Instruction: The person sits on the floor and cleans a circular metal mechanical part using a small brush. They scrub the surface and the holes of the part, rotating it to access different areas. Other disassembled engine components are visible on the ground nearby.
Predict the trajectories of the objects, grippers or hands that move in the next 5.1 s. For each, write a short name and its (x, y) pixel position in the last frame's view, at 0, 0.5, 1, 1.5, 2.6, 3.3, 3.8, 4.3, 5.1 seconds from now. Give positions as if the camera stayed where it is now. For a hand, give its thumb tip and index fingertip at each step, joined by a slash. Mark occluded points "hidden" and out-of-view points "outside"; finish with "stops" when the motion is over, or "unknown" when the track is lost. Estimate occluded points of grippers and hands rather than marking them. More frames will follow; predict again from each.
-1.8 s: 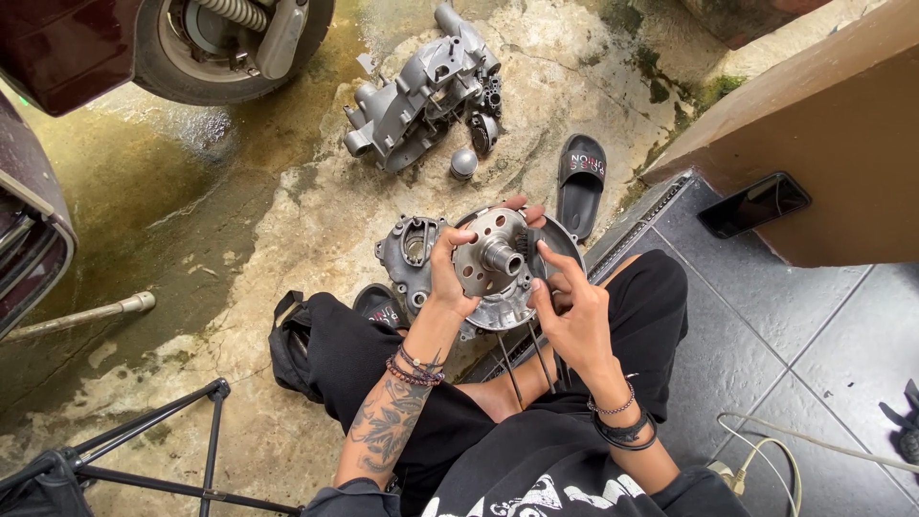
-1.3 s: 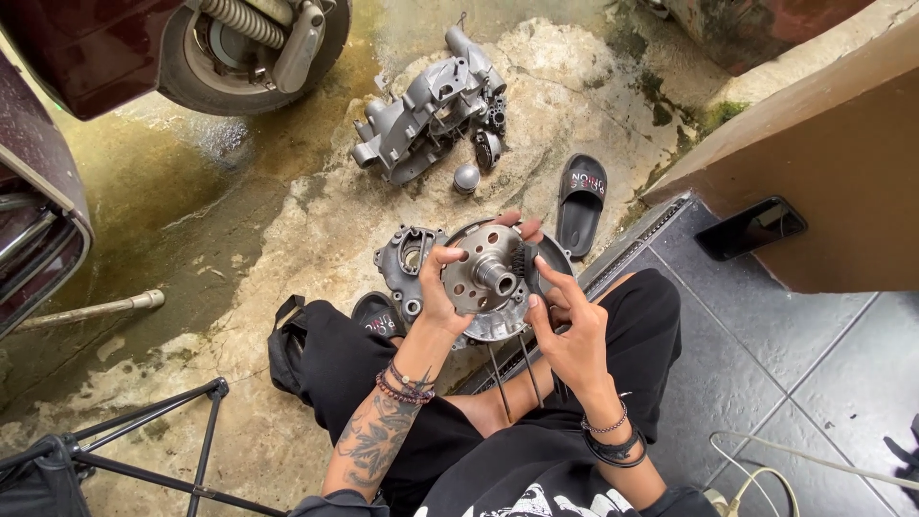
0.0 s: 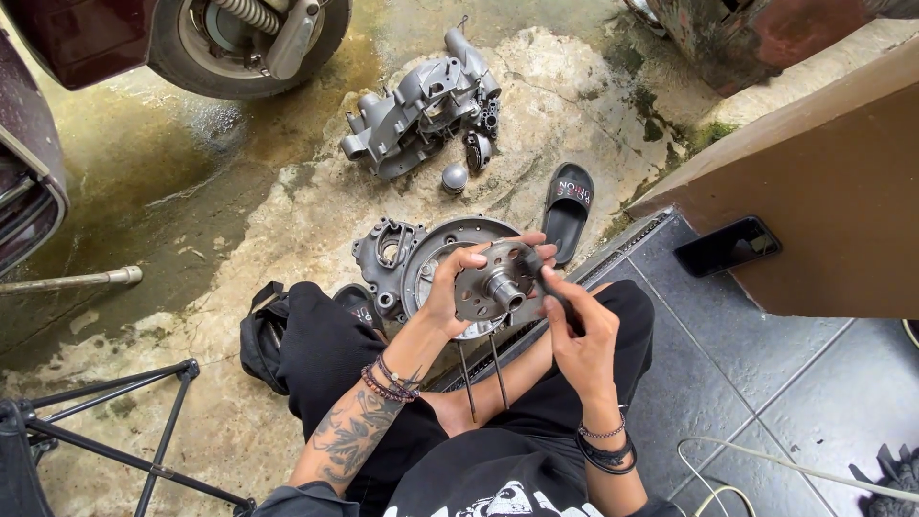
left hand: (483, 262)/(540, 236) (494, 258)/(546, 221) (489, 251)/(540, 225) (478, 245)/(522, 228) (489, 259)/(538, 234) (484, 255)/(532, 232) (492, 258)/(539, 233) (500, 255)/(506, 266) (519, 247)/(546, 292)
right hand: (548, 295)/(542, 270) (550, 297)/(552, 270) (539, 305)/(537, 287) (563, 289)/(564, 270) (546, 294)/(544, 281) (543, 296)/(540, 283) (543, 290)/(542, 274) (545, 285)/(542, 273) (535, 287)/(535, 279)

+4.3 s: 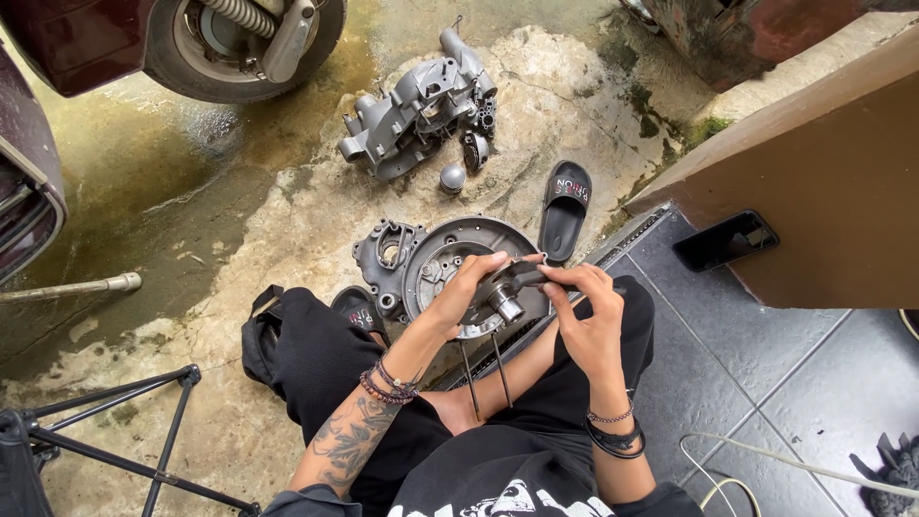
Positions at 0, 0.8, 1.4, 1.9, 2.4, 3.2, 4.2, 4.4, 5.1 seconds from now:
round perforated metal plate with hub: (497, 289) (495, 290) (498, 292) (496, 291) (494, 289) (492, 278) (481, 270) (499, 281) (504, 276)
small black brush: (547, 279) (539, 278) (535, 281) (549, 280) (545, 276) (537, 294) (574, 293) (556, 290) (560, 291)
left hand: (501, 254)/(506, 265) (520, 247)/(548, 291) (512, 248)/(543, 270) (501, 243)/(540, 273) (500, 240)/(541, 262) (479, 261)/(532, 233) (450, 243)/(507, 216) (473, 251)/(529, 227) (494, 226)/(500, 256)
right hand: (546, 284)/(543, 271) (536, 286)/(536, 278) (534, 291)/(533, 282) (545, 288)/(545, 278) (544, 283)/(541, 271) (535, 303)/(537, 281) (564, 287)/(554, 272) (534, 281)/(534, 282) (531, 286)/(534, 285)

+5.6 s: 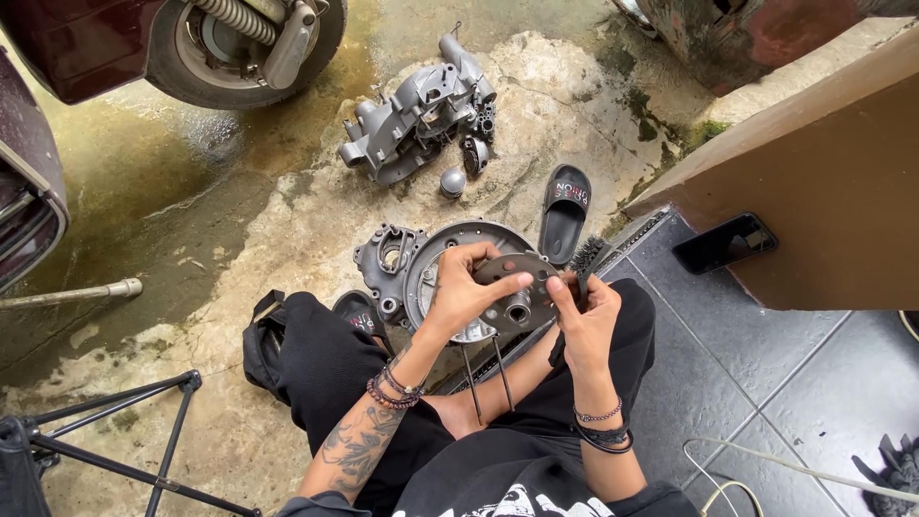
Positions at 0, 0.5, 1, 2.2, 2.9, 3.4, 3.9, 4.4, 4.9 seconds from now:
round perforated metal plate with hub: (517, 290) (511, 295) (523, 289) (480, 276) (486, 282) (484, 276) (494, 279) (518, 268) (496, 264)
small black brush: (579, 292) (561, 301) (576, 300) (557, 317) (502, 319) (503, 312) (512, 308) (536, 297) (526, 304)
left hand: (532, 279)/(508, 274) (506, 246)/(498, 272) (510, 250)/(506, 272) (498, 256)/(489, 261) (479, 255)/(483, 273) (476, 249)/(482, 267) (488, 252)/(502, 269) (506, 239)/(518, 252) (486, 241)/(484, 230)
right hand: (550, 275)/(553, 282) (546, 299)/(540, 295) (554, 294)/(557, 302) (572, 333)/(538, 293) (502, 330)/(512, 291) (502, 317)/(509, 278) (518, 319)/(520, 278) (538, 306)/(544, 269) (528, 313)/(528, 276)

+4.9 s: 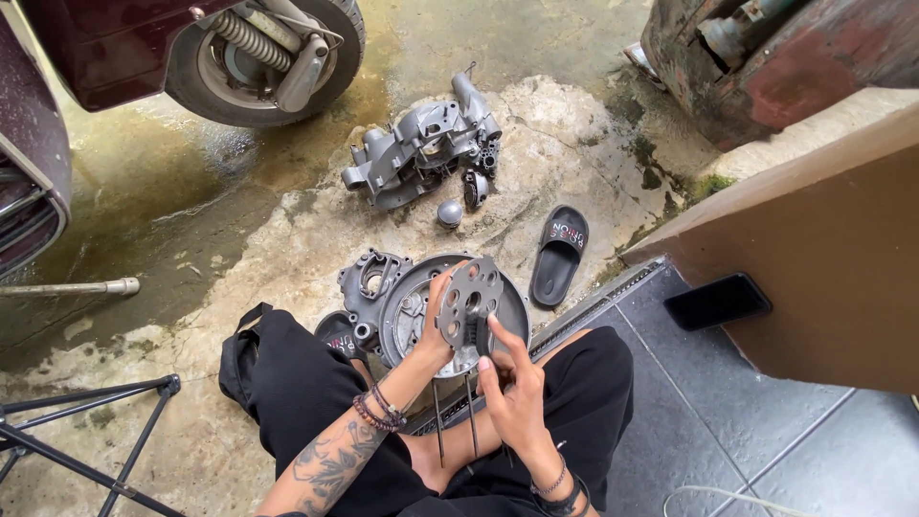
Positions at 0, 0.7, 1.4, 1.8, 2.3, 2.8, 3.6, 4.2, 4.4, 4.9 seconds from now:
round perforated metal plate with hub: (470, 302) (438, 297) (458, 304) (455, 303) (449, 298) (435, 296) (447, 297) (456, 302) stops
small black brush: (484, 348) (428, 363) (467, 342) (466, 339) (454, 351) (458, 343) (459, 348) (487, 336) (473, 344) (474, 343)
left hand: (460, 277)/(462, 266) (432, 279)/(449, 278) (484, 290)/(501, 274) (456, 278)/(489, 273) (453, 267)/(483, 274) (451, 265)/(474, 263) (469, 282)/(481, 271) (480, 285)/(497, 275) (472, 277)/(494, 268) (487, 278)/(500, 270)
right hand: (485, 358)/(489, 319) (430, 380)/(437, 340) (470, 360)/(478, 319) (469, 353)/(476, 314) (458, 367)/(464, 332) (461, 356)/(462, 325) (461, 360)/(458, 329) (484, 339)/(489, 306) (469, 353)/(468, 324) (470, 350)/(471, 319)

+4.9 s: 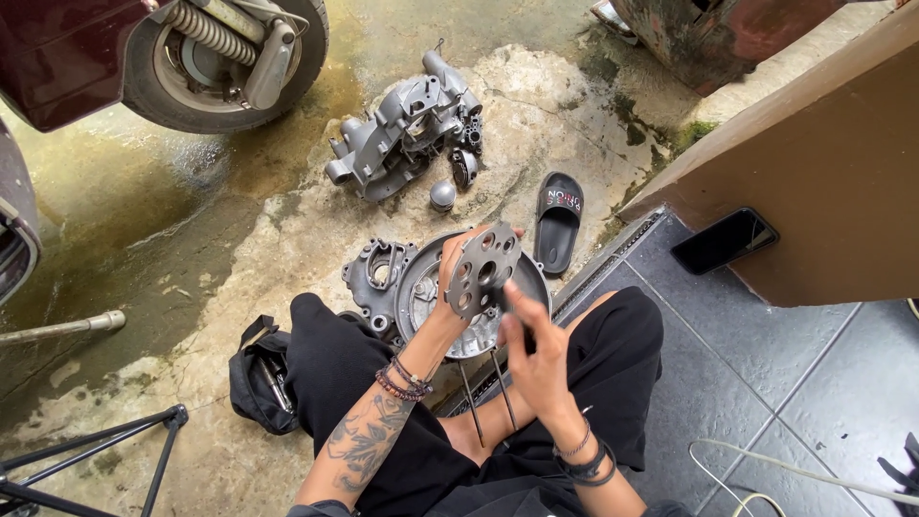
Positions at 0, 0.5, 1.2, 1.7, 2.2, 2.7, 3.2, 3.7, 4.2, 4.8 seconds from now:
small black brush: (510, 309) (530, 290) (536, 286) (538, 281) (526, 290) (531, 289) (536, 284) (520, 295) (533, 287) (538, 280)
left hand: (514, 240)/(525, 230) (509, 249)/(524, 236) (491, 242)/(513, 257) (490, 250)/(506, 272) (500, 252)/(516, 266) (489, 249)/(507, 268) (490, 256)/(507, 274) (500, 253)/(517, 268) (503, 252)/(518, 270) (499, 260)/(527, 265)
right hand: (505, 317)/(503, 285) (526, 296)/(529, 264) (533, 291)/(533, 260) (539, 288)/(540, 257) (524, 299)/(526, 267) (528, 298)/(531, 265) (536, 291)/(538, 260) (520, 306)/(520, 275) (532, 294)/(535, 264) (539, 290)/(540, 261)

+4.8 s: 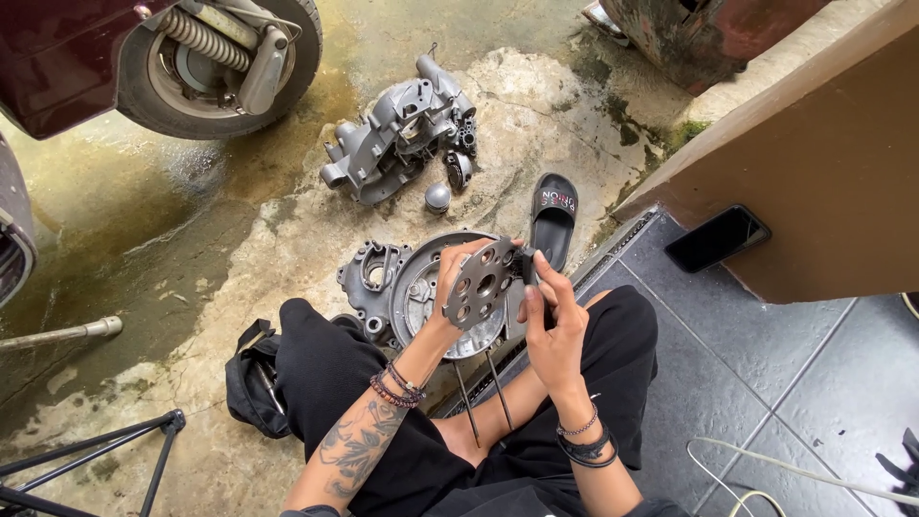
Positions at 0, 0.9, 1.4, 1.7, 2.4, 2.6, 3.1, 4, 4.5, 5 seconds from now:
small black brush: (530, 279) (555, 281) (535, 288) (553, 280) (554, 279) (546, 283) (533, 290) (516, 307) (525, 305) (530, 296)
left hand: (490, 259)/(518, 263) (497, 253)/(519, 270) (495, 265)/(526, 268) (494, 268)/(527, 268) (494, 268)/(528, 265) (492, 266)/(526, 263) (498, 268)/(523, 266) (491, 265)/(510, 269) (483, 261)/(508, 262) (487, 273)/(502, 246)
right hand: (531, 289)/(532, 259) (526, 287)/(545, 276) (503, 312)/(534, 286) (524, 293)/(553, 275) (522, 297)/(552, 274) (513, 302)/(545, 279) (501, 311)/(531, 287) (482, 328)/(513, 305) (500, 313)/(522, 303) (495, 314)/(527, 293)

